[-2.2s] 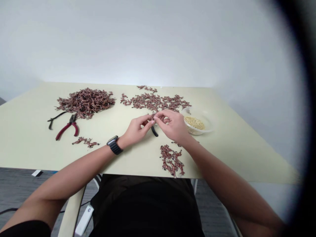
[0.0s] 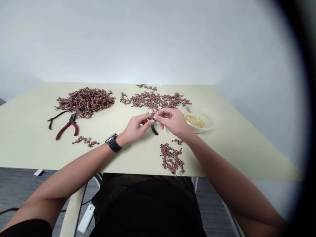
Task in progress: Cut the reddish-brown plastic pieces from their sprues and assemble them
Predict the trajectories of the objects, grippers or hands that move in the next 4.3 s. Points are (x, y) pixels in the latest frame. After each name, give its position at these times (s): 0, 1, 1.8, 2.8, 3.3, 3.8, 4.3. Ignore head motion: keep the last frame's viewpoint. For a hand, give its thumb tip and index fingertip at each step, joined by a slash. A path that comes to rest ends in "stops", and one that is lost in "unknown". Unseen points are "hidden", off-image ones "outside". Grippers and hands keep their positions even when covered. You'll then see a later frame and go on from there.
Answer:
left hand: (155, 122)/(157, 121) (153, 123)/(155, 118) (156, 123)/(154, 128) (155, 124)/(158, 121) (155, 120)/(156, 125) (151, 123)/(156, 115) (155, 120)/(157, 121)

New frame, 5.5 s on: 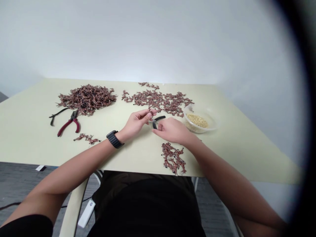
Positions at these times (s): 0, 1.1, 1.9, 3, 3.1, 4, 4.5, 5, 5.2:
black-handled pliers: (156, 122) (156, 114) (160, 114) (160, 114) (160, 114) (156, 114) (161, 113) stops
small reddish-brown plastic piece: (151, 117) (150, 115) (151, 116) (146, 113) (146, 112) (147, 109) (146, 112) stops
left hand: (152, 115)/(157, 112) (151, 111)/(156, 113) (150, 110)/(156, 113) (146, 106)/(150, 115) (146, 106)/(149, 115) (150, 114)/(149, 111) (145, 107)/(149, 115) stops
right hand: (154, 130)/(164, 133) (164, 106)/(164, 110) (155, 116)/(156, 115) (158, 118)/(158, 112) (158, 117)/(158, 113) (156, 115)/(158, 124) (158, 117)/(160, 113) (158, 118)/(163, 118) (158, 118)/(163, 119)

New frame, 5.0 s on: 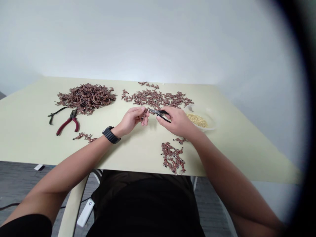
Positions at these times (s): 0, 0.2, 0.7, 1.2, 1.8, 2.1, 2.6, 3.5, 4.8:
left hand: (146, 108)/(148, 117) (146, 108)/(148, 117) (148, 113)/(147, 110) (146, 107)/(148, 116) (146, 108)/(148, 117) (147, 108)/(148, 118) (147, 108)/(148, 117) (149, 113)/(147, 116) (147, 108)/(146, 119)
right hand: (157, 118)/(162, 118) (158, 118)/(163, 118) (155, 114)/(157, 124) (158, 117)/(160, 113) (159, 118)/(161, 115) (158, 118)/(162, 117) (159, 119)/(162, 116) (156, 117)/(162, 123) (159, 120)/(161, 117)

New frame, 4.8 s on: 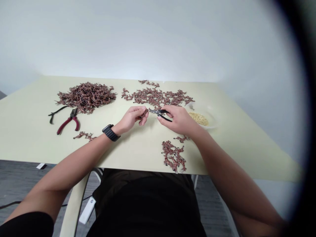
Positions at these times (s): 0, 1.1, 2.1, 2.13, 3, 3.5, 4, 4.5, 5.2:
left hand: (147, 107)/(146, 118) (148, 108)/(148, 108) (148, 107)/(149, 116) (148, 107)/(149, 116) (149, 111)/(148, 108) (151, 110)/(150, 113) (152, 111)/(151, 117) stops
right hand: (159, 118)/(162, 116) (157, 112)/(161, 120) (160, 117)/(160, 112) (160, 117)/(160, 112) (157, 111)/(158, 121) (160, 115)/(160, 108) (159, 116)/(159, 111) (159, 117)/(160, 110) (159, 117)/(162, 113)

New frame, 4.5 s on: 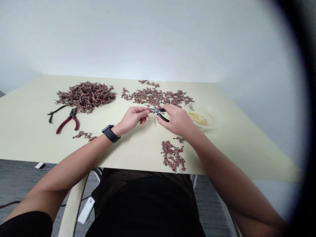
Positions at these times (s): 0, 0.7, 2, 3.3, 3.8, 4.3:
left hand: (152, 111)/(151, 117) (153, 111)/(152, 117) (148, 113)/(150, 118) (149, 110)/(145, 117) (148, 107)/(144, 116) (148, 106)/(143, 115)
right hand: (159, 117)/(159, 110) (159, 117)/(161, 113) (158, 119)/(159, 114) (155, 109)/(154, 119) (159, 114)/(160, 110) (160, 114)/(161, 108)

